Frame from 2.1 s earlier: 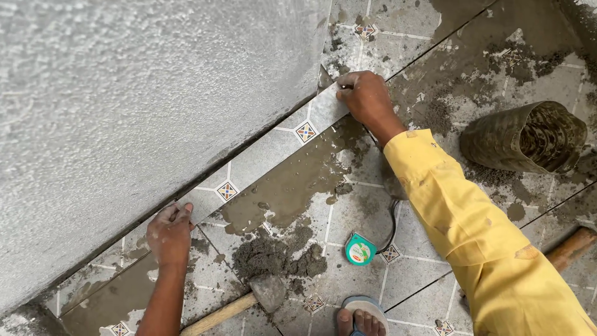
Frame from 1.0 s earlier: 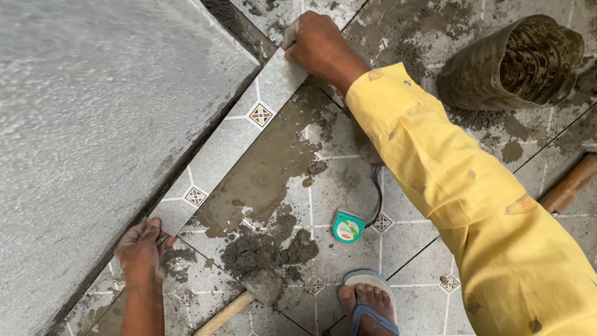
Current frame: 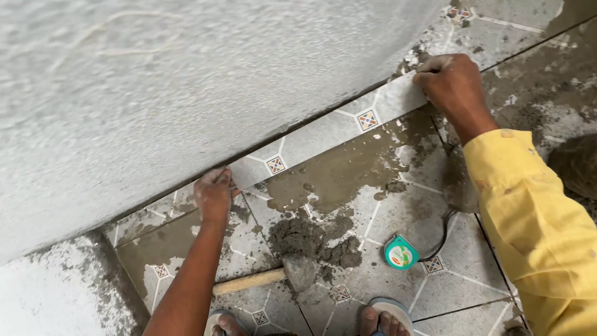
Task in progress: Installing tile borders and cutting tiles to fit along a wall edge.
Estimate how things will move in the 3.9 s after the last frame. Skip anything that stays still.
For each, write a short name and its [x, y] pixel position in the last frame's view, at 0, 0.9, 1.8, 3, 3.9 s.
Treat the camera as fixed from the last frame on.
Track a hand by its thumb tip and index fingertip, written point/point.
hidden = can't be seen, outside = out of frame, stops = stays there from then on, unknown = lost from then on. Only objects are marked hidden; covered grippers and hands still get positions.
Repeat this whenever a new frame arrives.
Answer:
long patterned tile strip: [325, 133] [317, 136] [324, 135] [330, 290] [391, 319]
left hand: [227, 170]/[229, 169] [228, 169]/[231, 163] [225, 167]/[227, 164] [226, 251]/[233, 242] [305, 309]/[298, 285]
right hand: [417, 77]/[417, 75] [418, 79]/[418, 74] [430, 78]/[427, 76] [455, 277]/[448, 269] [489, 300]/[512, 293]

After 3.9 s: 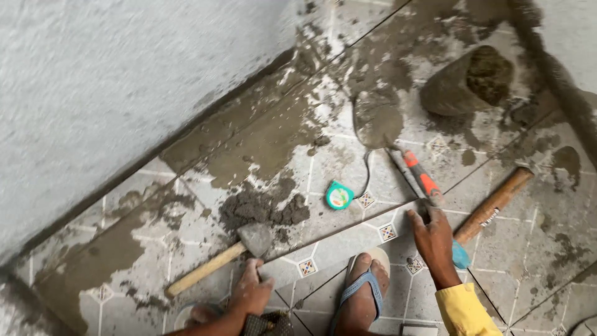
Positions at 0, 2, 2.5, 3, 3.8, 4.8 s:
long patterned tile strip: [340, 246] [347, 260] stops
steel rod chisel: hidden outside [231, 303] [279, 176] [294, 141] [296, 137]
blue-headed hammer with wooden handle: [485, 214] hidden [488, 255] [513, 236] [367, 260] [344, 258]
left hand: [270, 279]/[259, 261] outside unknown

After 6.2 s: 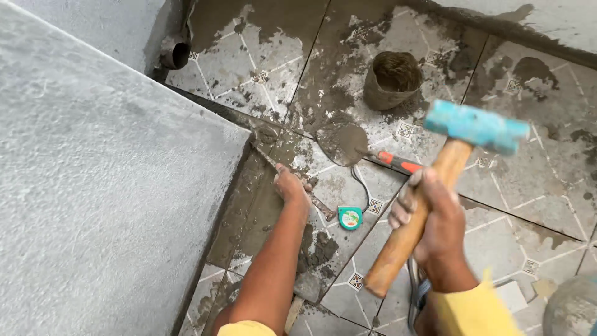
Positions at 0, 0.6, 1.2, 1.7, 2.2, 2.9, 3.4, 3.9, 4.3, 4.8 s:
steel rod chisel: [293, 181] [284, 181] [284, 177] [287, 172] [289, 170] [288, 174] [289, 174] [288, 174] stops
blue-headed hammer with wooden handle: [433, 191] [339, 267] [332, 252] [341, 249] [336, 244] [450, 270] [429, 265] [357, 260] [344, 262] [366, 260]
left hand: [278, 162]/[291, 167] [271, 162]/[283, 165] [267, 161]/[280, 163] [271, 156]/[283, 162] [273, 157]/[283, 156] [271, 159]/[283, 160] stops
right hand: [432, 175]/[415, 184] [337, 259]/[332, 258] [328, 247]/[326, 245] [338, 241]/[335, 239] [331, 239]/[326, 237] [446, 264]/[435, 268] [424, 256]/[421, 258] [355, 251]/[352, 252] [337, 255]/[335, 251] [362, 252]/[360, 250]

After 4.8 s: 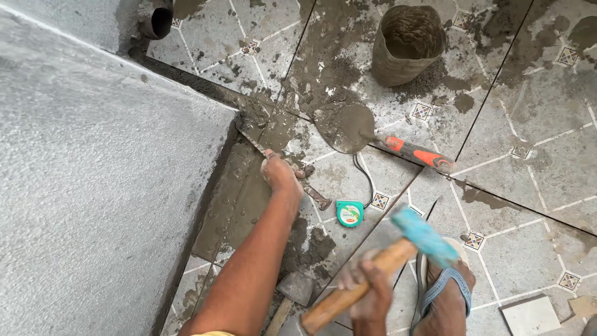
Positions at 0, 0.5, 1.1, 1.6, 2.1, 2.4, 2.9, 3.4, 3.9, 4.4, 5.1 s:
steel rod chisel: [284, 168] [282, 166] [278, 163] [272, 157] [274, 158] [266, 157] [249, 177] [257, 184] [274, 167] [282, 159] [267, 153]
blue-headed hammer with wooden handle: [373, 275] [373, 286] [331, 269] [326, 257] [316, 261] [302, 258] [306, 288] [351, 270] [352, 272] [334, 260] [331, 255]
left hand: [267, 153]/[280, 155] [268, 151]/[283, 152] [263, 148]/[276, 151] [261, 144]/[271, 146] [262, 143]/[275, 145] [255, 145]/[269, 145] [247, 158]/[256, 170] [257, 173]/[265, 181] [274, 155]/[279, 159] [277, 147]/[285, 152] [265, 138]/[273, 142]
right hand: [370, 266]/[367, 263] [352, 280]/[350, 279] [337, 269]/[338, 268] [318, 252]/[318, 252] [327, 254]/[328, 257] [297, 258]/[295, 258] [292, 287]/[294, 282] [338, 264]/[341, 261] [342, 265]/[343, 263] [339, 251]/[339, 251] [322, 252]/[321, 245]

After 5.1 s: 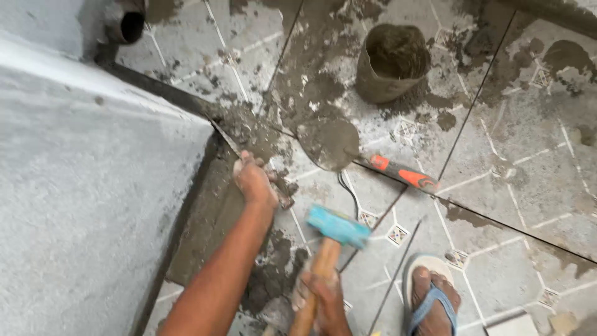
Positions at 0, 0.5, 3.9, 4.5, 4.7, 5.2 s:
steel rod chisel: [251, 163] [282, 213] hidden hidden hidden hidden
blue-headed hammer with wooden handle: [320, 275] [454, 205] [488, 201] stops
trowel with orange and black handle: [364, 158] [364, 158] [364, 158] [364, 158] [359, 155] [308, 127]
left hand: [249, 148]/[257, 151] [277, 233]/[276, 230] unknown
right hand: [309, 270]/[309, 263] [438, 200]/[453, 187] [296, 92]/[282, 65] [374, 194]/[370, 175] [384, 175]/[380, 153] [311, 140]/[316, 127]

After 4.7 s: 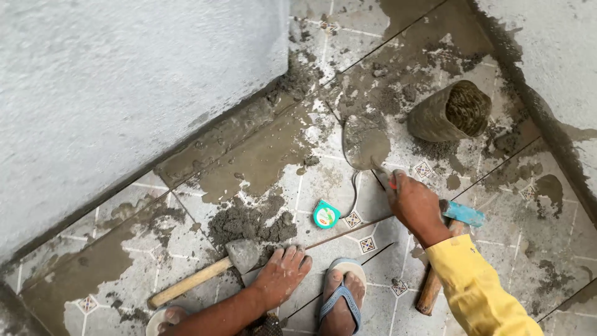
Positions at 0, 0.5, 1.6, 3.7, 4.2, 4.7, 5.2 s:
trowel with orange and black handle: [380, 169] [361, 124] [382, 167] [383, 191] stops
cement-coated plastic cup: [450, 112] [450, 112] [450, 112] [448, 126] [367, 111] [328, 91] [479, 119]
left hand: [294, 279]/[308, 258] [199, 300]/[223, 266] [167, 288]/[172, 259] unknown
right hand: [391, 194]/[397, 176] [361, 134]/[368, 127] [393, 187]/[393, 167] [466, 157]/[465, 149] [384, 118]/[392, 107] [345, 100]/[358, 91] [488, 145]/[503, 148]

